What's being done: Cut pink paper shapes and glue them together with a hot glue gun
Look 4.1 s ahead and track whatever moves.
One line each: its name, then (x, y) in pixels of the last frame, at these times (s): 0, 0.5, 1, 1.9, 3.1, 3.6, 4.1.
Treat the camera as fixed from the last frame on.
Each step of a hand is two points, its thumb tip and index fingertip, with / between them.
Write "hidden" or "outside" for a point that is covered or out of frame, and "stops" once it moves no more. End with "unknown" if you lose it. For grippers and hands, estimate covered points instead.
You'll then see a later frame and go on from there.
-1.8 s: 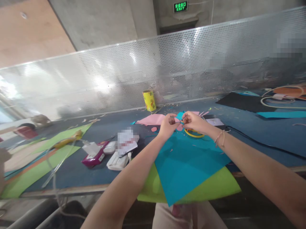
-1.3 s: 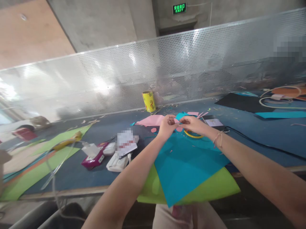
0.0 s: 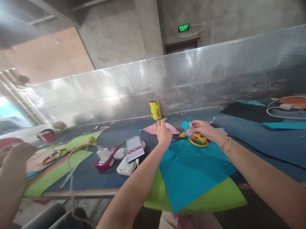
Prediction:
creased pink paper sheet: (153, 129) (157, 130) (158, 131) (158, 131) (168, 116) (178, 116) (183, 113)
yellow hot glue gun: (185, 134) (189, 133) (191, 132) (237, 121) (241, 124) stops
yellow and red handled scissors: (194, 141) (194, 141) (194, 141) (194, 141) (198, 128) (204, 125) (213, 119)
round pink paper cutout: (190, 132) (189, 150) stops
left hand: (166, 130)/(168, 121) (167, 137)/(168, 137) (168, 142)/(170, 142) (167, 140)/(169, 141) (171, 129)/(172, 121) (181, 133)/(183, 124) (179, 127)/(171, 124)
right hand: (190, 130)/(190, 127) (192, 135)/(191, 134) (198, 136)/(198, 134) (231, 124)/(235, 121) (193, 128)/(195, 125) unknown

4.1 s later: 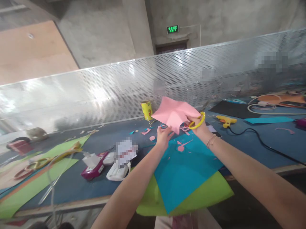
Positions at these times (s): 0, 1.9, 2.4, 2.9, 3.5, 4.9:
creased pink paper sheet: (174, 113) (157, 104) (158, 103) (154, 103) (171, 106) (141, 121)
yellow and red handled scissors: (200, 118) hidden (186, 127) (186, 126) (200, 116) (181, 132)
left hand: (171, 127)/(163, 124) (162, 124)/(162, 124) (163, 123)/(162, 123) (160, 123)/(160, 124) (168, 126)/(167, 128) (158, 120)/(159, 123)

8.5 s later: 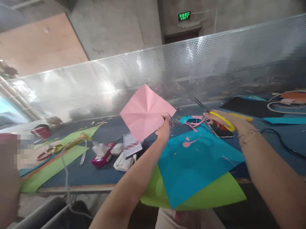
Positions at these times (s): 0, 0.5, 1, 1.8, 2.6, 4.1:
creased pink paper sheet: (147, 113) (149, 111) (149, 111) (151, 110) (151, 109) (163, 102)
yellow and red handled scissors: hidden (208, 117) (197, 128) (194, 127) (193, 128) (203, 127)

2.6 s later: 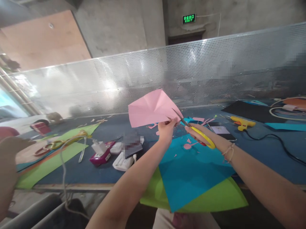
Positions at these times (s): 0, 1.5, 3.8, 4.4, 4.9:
creased pink paper sheet: (153, 109) (165, 103) (175, 117) (179, 115) (182, 112)
yellow and red handled scissors: (195, 130) (205, 129) (197, 110) (195, 118) (193, 124)
left hand: (178, 118)/(175, 123) (185, 125)/(182, 125) (181, 124)/(174, 126) (187, 127)/(178, 126) (178, 122)/(175, 123)
right hand: (184, 128)/(190, 134) (193, 132)/(194, 133) (183, 110)/(188, 113) unknown

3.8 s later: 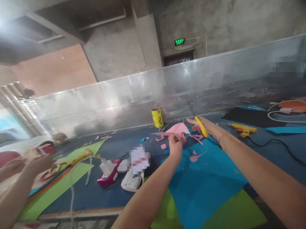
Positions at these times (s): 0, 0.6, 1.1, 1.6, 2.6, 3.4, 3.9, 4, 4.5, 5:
creased pink paper sheet: (178, 129) (181, 126) (184, 124) stops
yellow and red handled scissors: (198, 121) (197, 128) (197, 134) (193, 134) (190, 140) stops
small pink paper piece: (179, 137) (183, 138) (179, 135) (180, 135) (174, 132) (174, 132) (175, 132) (174, 131) stops
left hand: (185, 135)/(178, 138) (191, 138)/(182, 137) (182, 133)/(179, 135) (183, 134)/(180, 137) (175, 129)/(174, 132) (176, 130)/(175, 132) (177, 131)/(176, 132) (177, 131)/(176, 132) (176, 130)/(175, 133) (175, 129)/(174, 132)

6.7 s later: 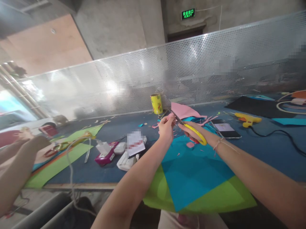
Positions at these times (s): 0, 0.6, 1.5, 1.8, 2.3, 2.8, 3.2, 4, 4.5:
right hand: (177, 125)/(184, 132) (182, 126)/(187, 127) (179, 126)/(185, 131) (180, 126)/(187, 129) (182, 126)/(186, 127) (180, 126)/(184, 130) stops

